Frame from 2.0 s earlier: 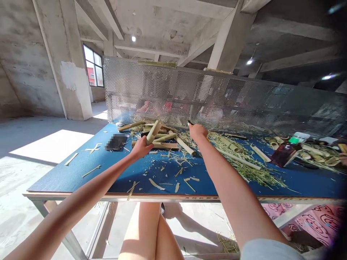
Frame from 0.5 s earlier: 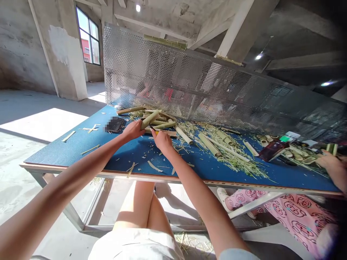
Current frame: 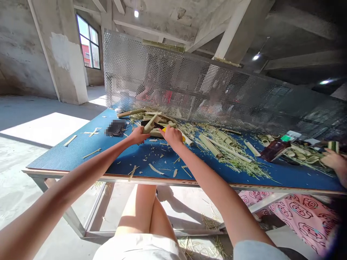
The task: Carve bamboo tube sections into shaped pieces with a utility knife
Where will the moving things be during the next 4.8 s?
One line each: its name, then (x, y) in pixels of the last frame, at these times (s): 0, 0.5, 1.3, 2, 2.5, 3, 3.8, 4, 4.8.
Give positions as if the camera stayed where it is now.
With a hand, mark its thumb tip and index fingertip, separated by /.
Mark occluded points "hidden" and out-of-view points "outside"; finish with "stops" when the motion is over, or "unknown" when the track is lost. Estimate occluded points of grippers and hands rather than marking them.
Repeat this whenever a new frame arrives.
yellow and black utility knife: (164, 129) (158, 132) (161, 136) (162, 135) (161, 135) (167, 142) (168, 148) (163, 132) (161, 131)
right hand: (159, 128)/(168, 129) (153, 131)/(161, 137) (156, 134)/(164, 140) (156, 133)/(162, 140) (156, 133)/(163, 140) (157, 133)/(162, 145) (158, 132)/(161, 146) (157, 130)/(164, 137) (156, 130)/(163, 136)

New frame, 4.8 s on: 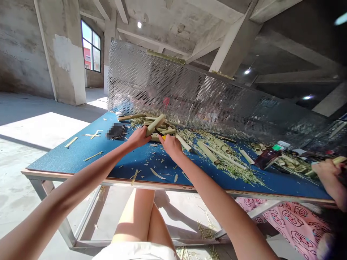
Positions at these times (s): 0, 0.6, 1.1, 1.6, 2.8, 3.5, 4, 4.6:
short carved bamboo tube: (155, 124) (156, 123) (157, 124) (156, 125) (154, 128) (159, 127) (154, 125) (159, 141)
yellow and black utility knife: (163, 136) (164, 138) (167, 147) (163, 140) (178, 140) (168, 140) (177, 142) (187, 144)
left hand: (150, 136)/(148, 132) (150, 137)/(148, 131) (152, 136)/(150, 132) (150, 137)/(148, 132) (156, 138)/(154, 138) (152, 139)/(150, 134) (151, 136)/(149, 133) (145, 144)/(152, 138)
right hand: (159, 135)/(165, 141) (158, 135)/(163, 146) (163, 132)/(165, 147) (158, 136)/(162, 146) (172, 139)/(178, 146) (164, 138)/(172, 142) unknown

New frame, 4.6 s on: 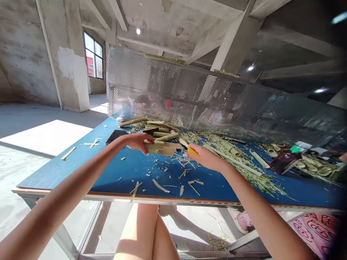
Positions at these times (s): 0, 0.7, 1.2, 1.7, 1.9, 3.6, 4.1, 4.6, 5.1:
short carved bamboo tube: (160, 148) (165, 149) (170, 152) (168, 152) (169, 152) (171, 153) (170, 152) (170, 151) (153, 147)
yellow and black utility knife: (191, 150) (178, 166) (187, 185) (179, 177) (178, 176) (171, 173) (179, 173) (171, 171) (208, 161)
left hand: (145, 152)/(153, 144) (183, 132)/(178, 135) (183, 135)/(184, 136) (178, 135)/(181, 133) (178, 135)/(180, 133) (184, 138)/(188, 135) unknown
right hand: (183, 154)/(190, 156) (176, 166)/(181, 175) (178, 167)/(181, 182) (175, 170)/(177, 181) (175, 170)/(176, 180) (172, 176)/(173, 183) (176, 170)/(178, 179) (177, 183)/(173, 183) (203, 162)/(204, 165)

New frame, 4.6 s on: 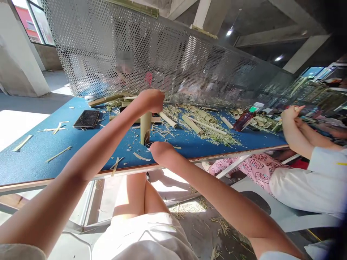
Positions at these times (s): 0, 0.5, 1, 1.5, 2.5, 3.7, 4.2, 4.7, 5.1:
short carved bamboo tube: (146, 126) (127, 124) (136, 110) (133, 107) (126, 106) (126, 108) (129, 109) (131, 108) (124, 114)
yellow and black utility knife: (150, 145) (183, 130) (159, 130) (152, 123) (143, 117) (147, 111) (143, 116) (173, 104) (152, 110)
left hand: (156, 111)/(157, 108) (118, 135)/(115, 129) (131, 122)/(125, 117) (131, 121)/(127, 115) (125, 122)/(122, 119) (128, 122)/(126, 119) (127, 123)/(124, 120) (130, 123)/(127, 121) (130, 117)/(128, 115)
right hand: (156, 154)/(153, 155) (179, 132)/(180, 134) (155, 130)/(159, 133) (146, 121)/(152, 125) (138, 116)/(146, 116) (142, 110)/(149, 112) (140, 116)/(148, 117) (171, 103)/(176, 108) (147, 99)/(148, 108)

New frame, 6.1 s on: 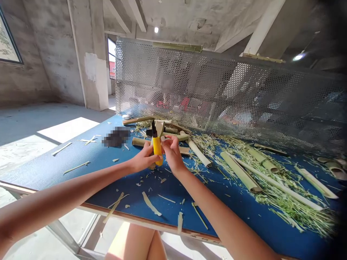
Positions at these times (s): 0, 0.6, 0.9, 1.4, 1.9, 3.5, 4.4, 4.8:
short carved bamboo tube: (159, 135) (174, 137) (172, 139) (167, 138) (183, 138) (191, 137) (184, 142) (186, 141)
yellow and black utility knife: (157, 145) (149, 143) (148, 141) (150, 138) (158, 127) (170, 128) (149, 116) (171, 140)
left hand: (162, 157)/(165, 154) (151, 147)/(150, 142) (152, 145)/(148, 144) (151, 143)/(144, 140) (159, 130)/(152, 129) (174, 129)/(164, 132) (150, 119)/(141, 122) (171, 144)/(163, 144)
right hand: (162, 139)/(163, 138) (170, 139)/(173, 136) (167, 141)/(170, 137) (165, 151)/(166, 148) (174, 144)/(177, 144) (185, 141)/(186, 142) (177, 145)/(179, 149) (179, 147)/(181, 148)

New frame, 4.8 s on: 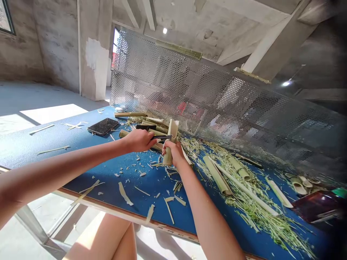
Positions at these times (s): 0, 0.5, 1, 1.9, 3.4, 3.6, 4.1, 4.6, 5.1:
short carved bamboo tube: (171, 140) (166, 141) (169, 143) (167, 142) (172, 142) (177, 143) (175, 136) (175, 129) (177, 138)
yellow and black utility knife: (157, 137) (136, 111) (157, 138) (138, 112) (144, 98) (164, 128) (163, 139) stops
left hand: (157, 140)/(149, 140) (139, 115)/(129, 120) (156, 141)/(148, 140) (142, 115)/(133, 116) (161, 104)/(151, 111) (165, 128)/(155, 132) (164, 142)/(155, 143) unknown
right hand: (164, 144)/(165, 146) (160, 148)/(162, 149) (161, 144)/(163, 144) (162, 146)/(164, 146) (169, 145)/(172, 144) (171, 143)/(173, 143) (171, 143)/(174, 140) (173, 142)/(176, 139) (169, 142)/(172, 141)

